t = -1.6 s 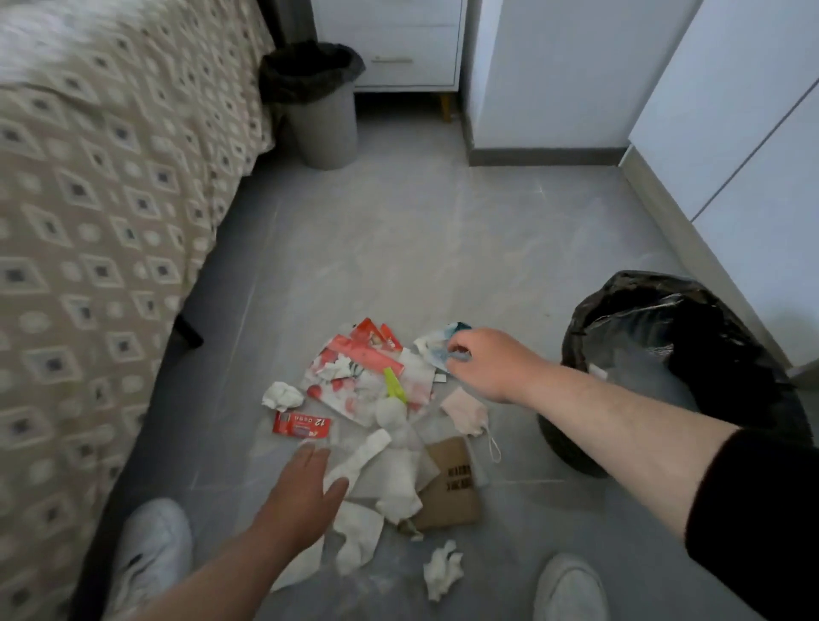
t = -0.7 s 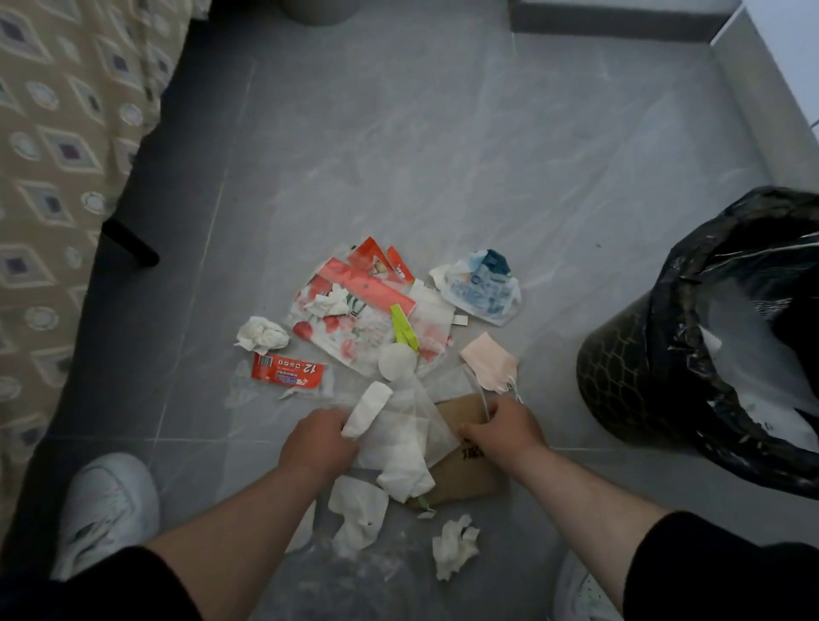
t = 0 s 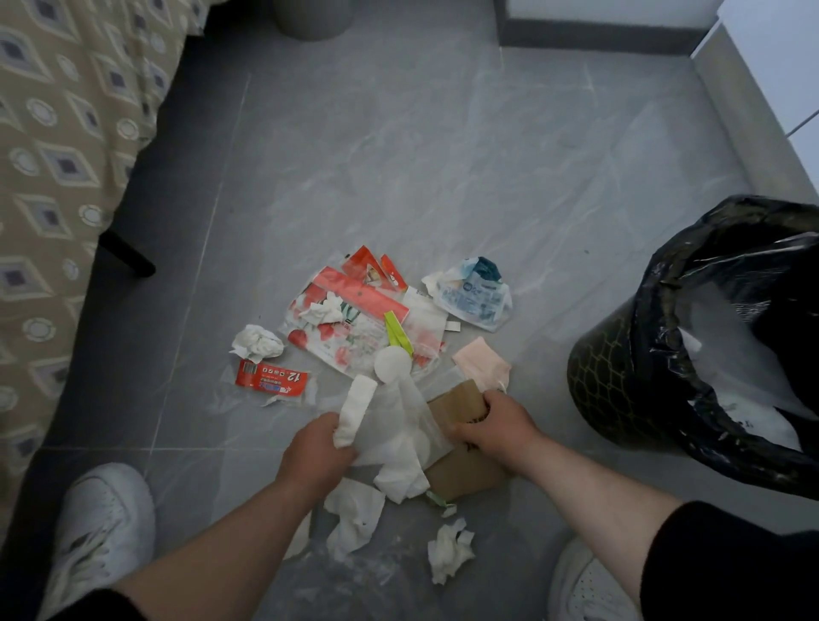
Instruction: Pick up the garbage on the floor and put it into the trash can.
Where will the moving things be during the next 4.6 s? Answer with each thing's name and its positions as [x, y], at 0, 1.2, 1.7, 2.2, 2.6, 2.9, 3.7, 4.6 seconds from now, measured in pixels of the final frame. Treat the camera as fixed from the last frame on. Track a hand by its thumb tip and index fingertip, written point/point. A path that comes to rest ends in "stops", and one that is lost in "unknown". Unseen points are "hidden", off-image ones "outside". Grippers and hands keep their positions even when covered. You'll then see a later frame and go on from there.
brown cardboard piece: [463, 442] outside outside [789, 316] [715, 353] [718, 356] [729, 363] [729, 363]
translucent bag with white strip: [386, 420] outside outside outside hidden hidden hidden hidden
crinkled clear plastic wrap: [352, 586] [352, 586] [352, 586] [352, 586] [352, 586] [352, 586] [352, 586] outside
crumpled white tissues: [402, 476] [402, 476] [402, 476] [402, 476] [402, 476] [402, 476] [402, 476] [396, 459]
left hand: [354, 449]/[349, 438] outside outside outside/[768, 246] outside/[760, 248] [759, 367]/[690, 248] [275, 570]/[257, 542] outside/[301, 608]
right hand: [449, 430]/[464, 413] outside outside [766, 352]/[767, 298] [679, 395]/[676, 343] [748, 325]/[726, 284] [427, 508]/[431, 478] [410, 488]/[401, 433]

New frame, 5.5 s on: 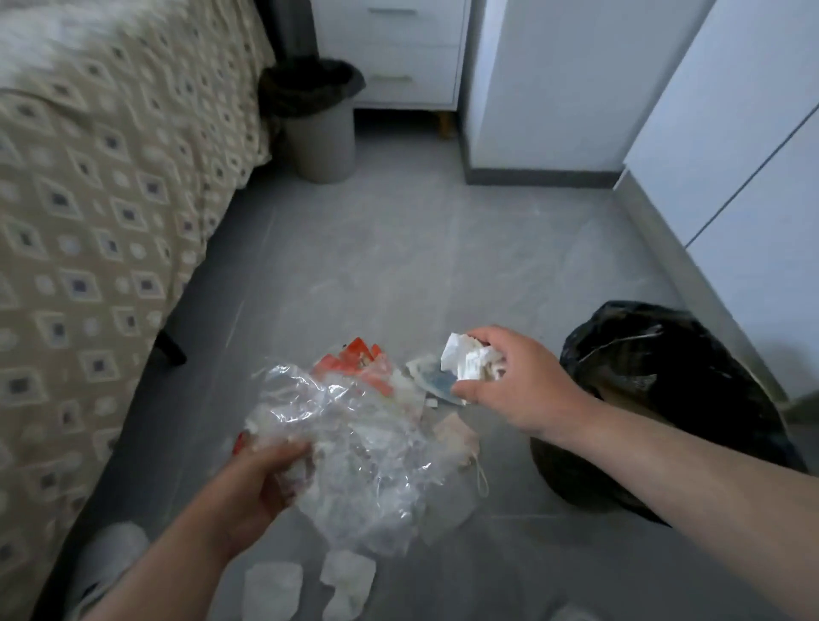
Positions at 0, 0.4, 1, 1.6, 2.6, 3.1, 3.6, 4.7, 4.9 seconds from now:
crinkled clear plastic wrap: [356, 455] [493, 410] [675, 404] [636, 396] stops
crumpled white tissues: [471, 359] [624, 314] outside [684, 372] [641, 414] stops
flat white tissue: [273, 590] [273, 590] [273, 590] [273, 590] [273, 590] [273, 590] [273, 590] [281, 482] [317, 412]
folded white tissue: [347, 583] [347, 583] [347, 583] [347, 583] [347, 583] [347, 583] [347, 583] [360, 464] [415, 379]
left hand: [309, 454]/[316, 440] [468, 412]/[442, 377] [660, 372]/[646, 372] [669, 470]/[636, 355] [634, 453]/[591, 341] [501, 372]/[451, 307] [272, 547]/[254, 525] [284, 485]/[264, 517] [316, 423]/[296, 452]
right hand: [448, 388]/[456, 347] [597, 332]/[606, 298] outside [669, 385]/[692, 338] [593, 410]/[615, 368] [597, 330]/[597, 346] [404, 480]/[411, 472] [358, 466]/[359, 451] [409, 391]/[414, 386]

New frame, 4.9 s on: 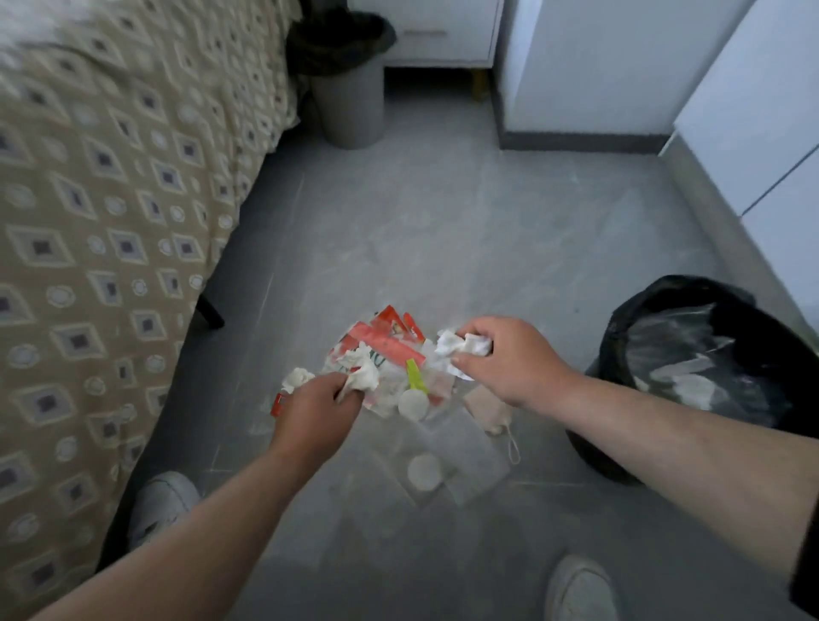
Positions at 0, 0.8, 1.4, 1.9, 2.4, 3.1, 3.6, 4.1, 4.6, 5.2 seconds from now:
flat white tissue: [360, 375] [738, 385] [685, 401] hidden hidden hidden hidden hidden hidden hidden
folded white tissue: [461, 344] outside [796, 345] [651, 378] [663, 378] hidden hidden hidden hidden hidden
frosted plastic bag: [399, 458] [399, 458] [399, 458] [399, 458] [399, 458] [399, 458] [398, 461] [380, 413] [578, 317] [708, 336]
clear rectangular plastic sleeve: [467, 455] [467, 455] [467, 455] [467, 455] [467, 455] [467, 455] [461, 442] [474, 380] [750, 297] outside
left hand: [359, 386]/[341, 413] [715, 376]/[697, 378] [670, 422]/[645, 318] [673, 420]/[639, 316] [608, 400]/[584, 310] [392, 478]/[365, 448] [380, 475]/[371, 468] [368, 438]/[373, 427] [574, 365]/[586, 366] [710, 353]/[697, 346]
right hand: [454, 357]/[459, 352] outside [802, 342]/[786, 323] [627, 396]/[678, 360] [689, 363]/[668, 349] [475, 442]/[499, 427] [469, 459]/[474, 451] [489, 379]/[502, 389] [802, 311]/[802, 329] outside

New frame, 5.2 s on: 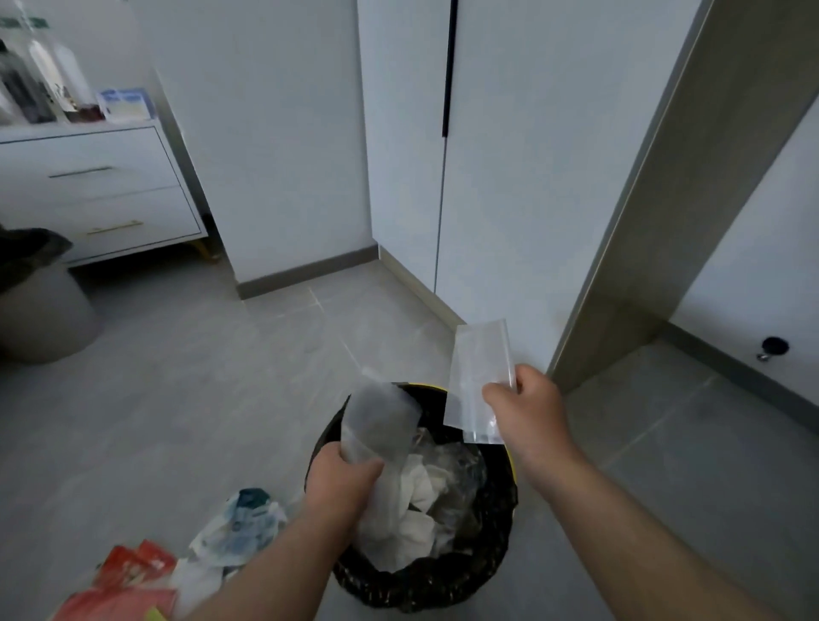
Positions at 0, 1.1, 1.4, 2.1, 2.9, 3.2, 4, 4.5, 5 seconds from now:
frosted plastic bag: [379, 442] [398, 524] hidden hidden hidden hidden hidden hidden hidden
clear rectangular plastic sleeve: [480, 380] [424, 459] [415, 480] [424, 494] stops
round white cotton pad: outside outside outside outside outside outside [179, 581] [374, 502] [384, 534]
pink face mask: [274, 609] [274, 609] [274, 609] [274, 609] [271, 609] [276, 614] [315, 436] [447, 428] [394, 449]
left hand: [381, 460]/[365, 461] [373, 539]/[330, 445] [373, 560]/[324, 448] outside/[120, 560] outside outside [205, 578]/[211, 568] [369, 487]/[378, 477] [383, 566]/[319, 456]
right hand: [493, 391]/[500, 399] [403, 504]/[417, 460] [385, 566]/[403, 479] [189, 532]/[207, 494] outside/[287, 587] outside/[282, 604] [303, 452]/[308, 446] [444, 434]/[443, 441] [401, 456]/[391, 454]

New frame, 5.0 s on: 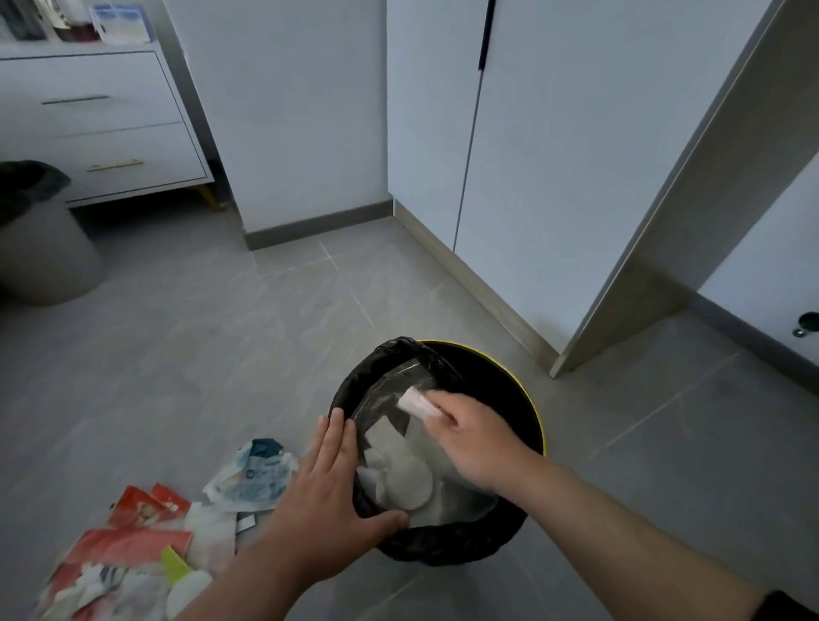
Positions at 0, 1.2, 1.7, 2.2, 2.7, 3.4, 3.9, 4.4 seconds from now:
pink face mask: [420, 405] [409, 451] [409, 451] [409, 451] [409, 451] [409, 451] [409, 451] hidden
white tissue ball: outside outside outside outside [11, 543] [417, 425] [411, 475] hidden
cotton pad with green and clear wrapper: [184, 584] [184, 584] [178, 602] [179, 583] [202, 458] [492, 376] [470, 375] [401, 479]
left hand: [414, 521]/[344, 407] outside outside outside [41, 565]/[30, 552] [407, 434]/[401, 430] [394, 498]/[346, 408] [398, 513]/[342, 411]
right hand: [429, 412]/[416, 409] [192, 540]/[193, 517] [167, 605]/[200, 563] [173, 585]/[177, 581] [190, 456]/[190, 451] [487, 368]/[487, 360] [467, 394]/[475, 395] [391, 518]/[396, 455]

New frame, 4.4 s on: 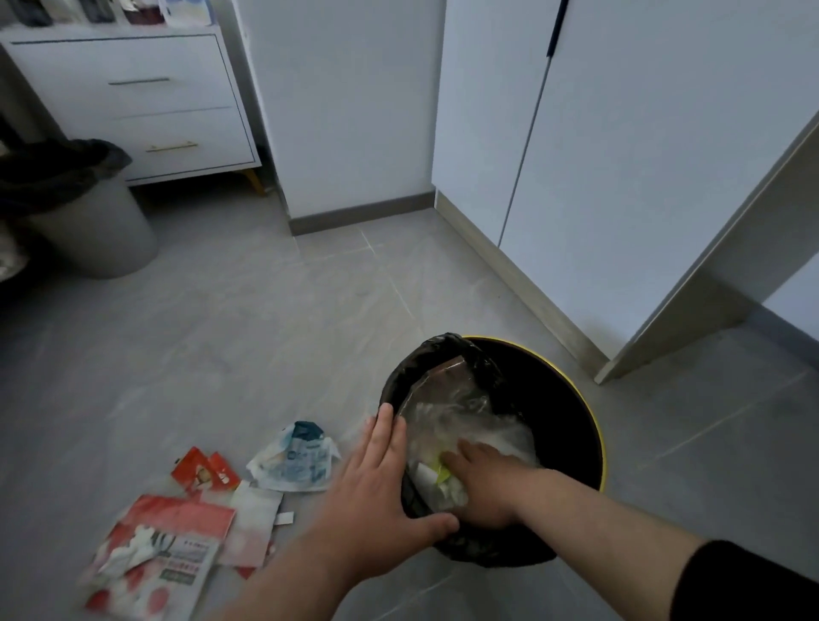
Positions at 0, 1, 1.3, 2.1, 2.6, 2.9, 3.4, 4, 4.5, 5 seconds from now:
cotton pad with green and clear wrapper: [447, 475] hidden hidden hidden [453, 453] [453, 453] [453, 453] hidden hidden hidden
red wrapper marked 12: outside outside outside outside [298, 419] [469, 426] [472, 457] [472, 457] [472, 457] hidden
small white tissue scrap: [132, 549] [132, 549] [127, 553] [174, 478] [434, 376] [548, 376] [542, 389] [445, 430] [406, 435] hidden
left hand: [455, 511]/[399, 402] outside outside [5, 594]/outside [300, 424]/[297, 412] [468, 426]/[455, 410] [464, 485]/[402, 390] [452, 515]/[405, 394] [198, 620]/[152, 548] [140, 594]/[97, 592]
right hand: [438, 513]/[442, 450] [172, 567]/[186, 551] [118, 567]/[125, 523] [147, 490]/[150, 494] [427, 384]/[423, 391] [539, 380]/[532, 374] [537, 385]/[527, 390] [431, 495]/[438, 425] [266, 471]/[261, 441] [240, 522]/[243, 502]

